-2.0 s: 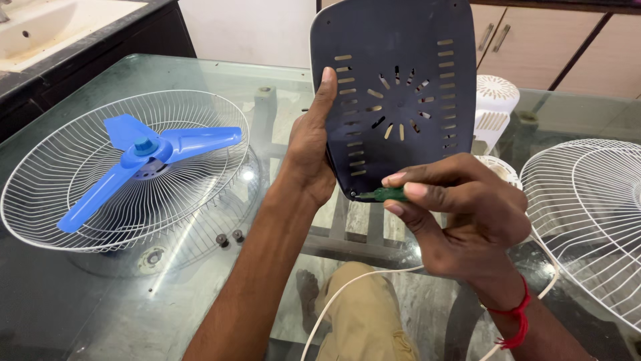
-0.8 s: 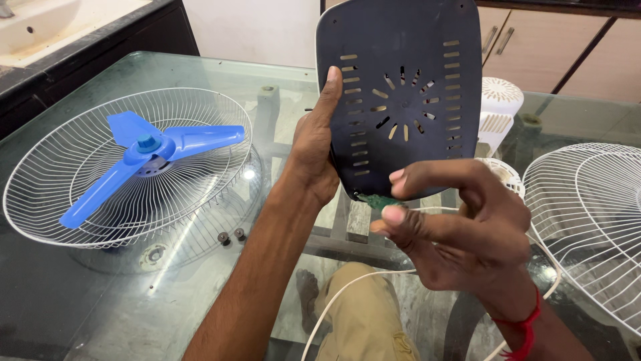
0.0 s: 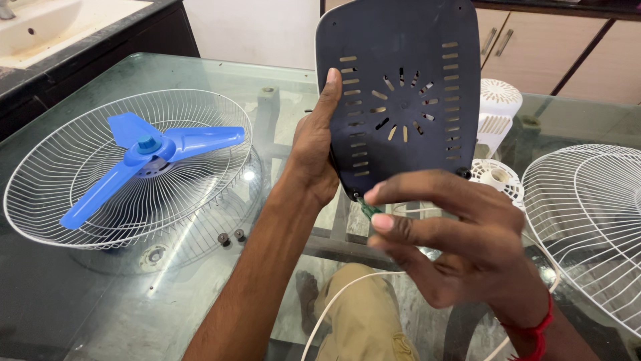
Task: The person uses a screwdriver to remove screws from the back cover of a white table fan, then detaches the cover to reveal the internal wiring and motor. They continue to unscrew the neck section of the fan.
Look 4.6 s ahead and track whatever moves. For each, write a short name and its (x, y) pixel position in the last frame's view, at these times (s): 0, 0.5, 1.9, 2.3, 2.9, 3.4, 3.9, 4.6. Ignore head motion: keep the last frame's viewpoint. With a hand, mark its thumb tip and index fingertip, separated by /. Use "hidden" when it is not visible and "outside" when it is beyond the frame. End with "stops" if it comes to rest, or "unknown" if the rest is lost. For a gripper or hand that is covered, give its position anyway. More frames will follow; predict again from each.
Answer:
green screwdriver: (369, 210) (377, 210) (374, 198) (383, 195) (375, 195) (368, 198) (366, 200) (378, 198)
right hand: (373, 245)/(379, 223) (376, 222)/(390, 200) (371, 211)/(387, 199) (386, 205)/(406, 181) (378, 203)/(389, 180) (389, 203)/(385, 195) (386, 203)/(379, 191) (385, 198)/(388, 177)

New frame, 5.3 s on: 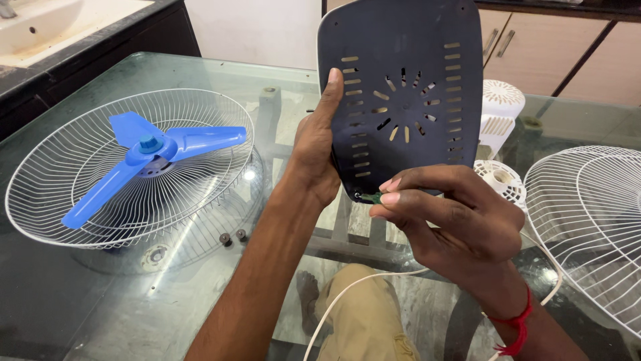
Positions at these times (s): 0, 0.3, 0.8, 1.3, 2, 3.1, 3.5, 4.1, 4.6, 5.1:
right hand: (375, 209)/(390, 194) (385, 203)/(388, 193) (366, 218)/(367, 205) (396, 202)/(381, 183) (385, 204)/(373, 187) (392, 208)/(374, 184) (366, 211)/(360, 196) (360, 221)/(358, 193) (392, 199)/(373, 169) (373, 205)/(368, 180)

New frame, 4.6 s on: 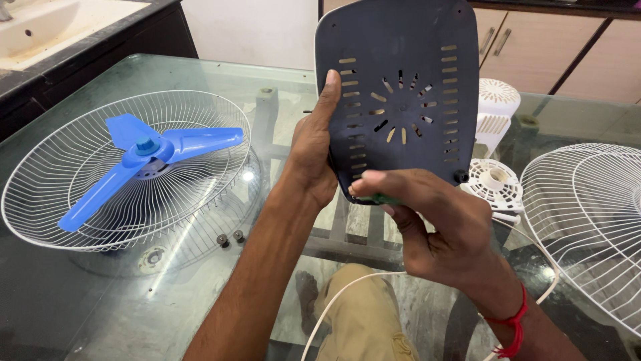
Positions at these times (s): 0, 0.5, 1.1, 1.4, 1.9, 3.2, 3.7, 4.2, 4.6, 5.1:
table fan body with dark vented base: (402, 106) (404, 106) (404, 105) (404, 107) (405, 110) (407, 109) (408, 111) (417, 137) (413, 160) (392, 187)
green screwdriver: (377, 200) (370, 201) (371, 200) (372, 199) (432, 223) (390, 214) (412, 215) (427, 191) (434, 177) (431, 180)
left hand: (328, 75)/(365, 95) (330, 76)/(369, 98) (333, 76)/(371, 99) (331, 77)/(370, 99) (334, 76)/(371, 106) (332, 79)/(370, 102) (333, 80)/(369, 101) (359, 95)/(382, 124) (372, 118)/(379, 146) (367, 167)/(368, 172)
right hand: (391, 199)/(372, 169) (371, 205)/(366, 180) (357, 216)/(355, 194) (378, 196)/(373, 168) (415, 220)/(411, 221) (356, 211)/(363, 192) (369, 220)/(369, 203) (385, 190)/(394, 176) (396, 176)/(407, 157) (402, 179)/(409, 165)

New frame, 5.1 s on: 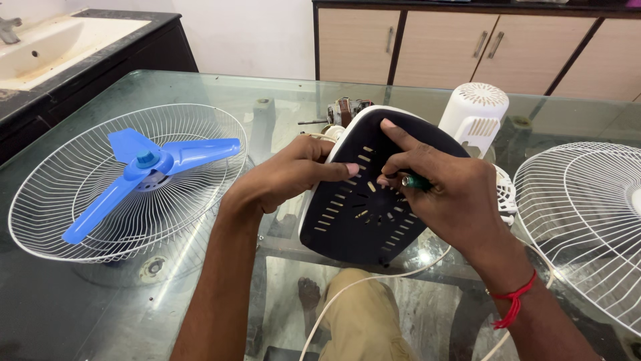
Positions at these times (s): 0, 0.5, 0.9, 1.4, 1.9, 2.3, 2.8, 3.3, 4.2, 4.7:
green screwdriver: (415, 182) (423, 183) (434, 185) (444, 190) (436, 193) (437, 200) (424, 200) (414, 204) (413, 205) (423, 199)
left hand: (354, 172)/(357, 177) (362, 180)/(361, 155) (375, 150)/(376, 103) (397, 172)/(404, 159) (389, 181)/(391, 171) (376, 185)/(372, 178) (287, 182)/(281, 171) (226, 217)/(220, 219) (229, 219)/(226, 224) (327, 165)/(317, 156)
right hand: (388, 182)/(393, 168) (393, 185)/(396, 171) (396, 179)/(398, 166) (394, 181)/(404, 172) (400, 185)/(401, 179) (397, 191)/(396, 183) (382, 196)/(387, 185) (375, 211)/(380, 195) (378, 216)/(380, 199) (385, 204)/(390, 186)

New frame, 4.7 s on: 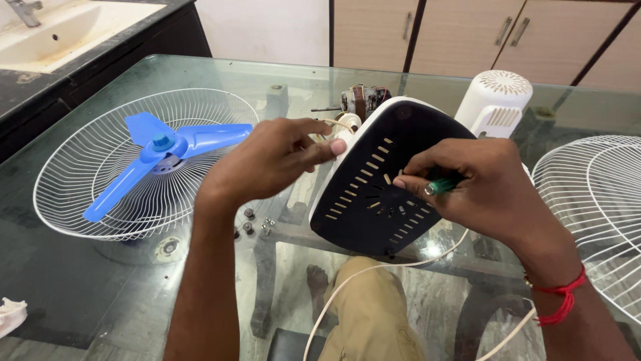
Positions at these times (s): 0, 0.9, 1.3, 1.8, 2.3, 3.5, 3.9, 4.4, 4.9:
table fan body with dark vented base: (389, 183) (403, 167) (398, 116) (362, 59) stops
green screwdriver: (441, 185) (550, 146) (512, 137) (479, 139) (469, 140) (453, 146) (437, 156) (429, 161) (428, 161)
left hand: (344, 147)/(332, 140) (357, 198)/(351, 185) (350, 134)/(346, 136) (304, 68)/(315, 93) (296, 66)/(312, 98) (297, 65)/(318, 97) (300, 62)/(318, 103) stops
right hand: (400, 189)/(407, 172) (495, 125)/(501, 139) (473, 144)/(479, 126) (443, 150)/(443, 134) (440, 148)/(465, 118) (424, 158)/(452, 113) (408, 173)/(437, 128) (404, 180)/(453, 144) (411, 168)/(446, 144)

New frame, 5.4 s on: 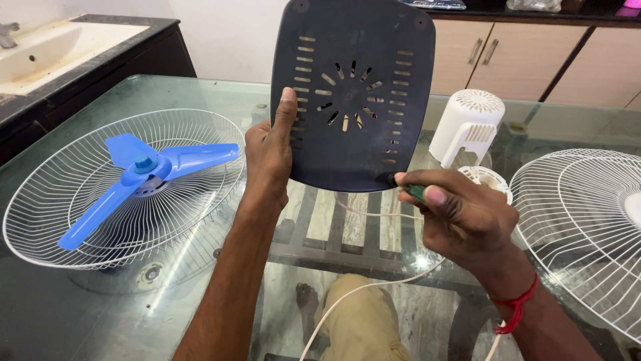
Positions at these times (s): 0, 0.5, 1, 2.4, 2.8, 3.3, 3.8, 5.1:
green screwdriver: (416, 191) (420, 183) (437, 182) (428, 185) (436, 180) (422, 180) (432, 180) (447, 176)
right hand: (413, 193)/(428, 176) (400, 196)/(431, 163) (422, 194)/(456, 174) (419, 191)/(450, 178) (427, 186)/(466, 169) (402, 200)/(431, 177) (420, 192)/(440, 173) (442, 183)/(476, 163)

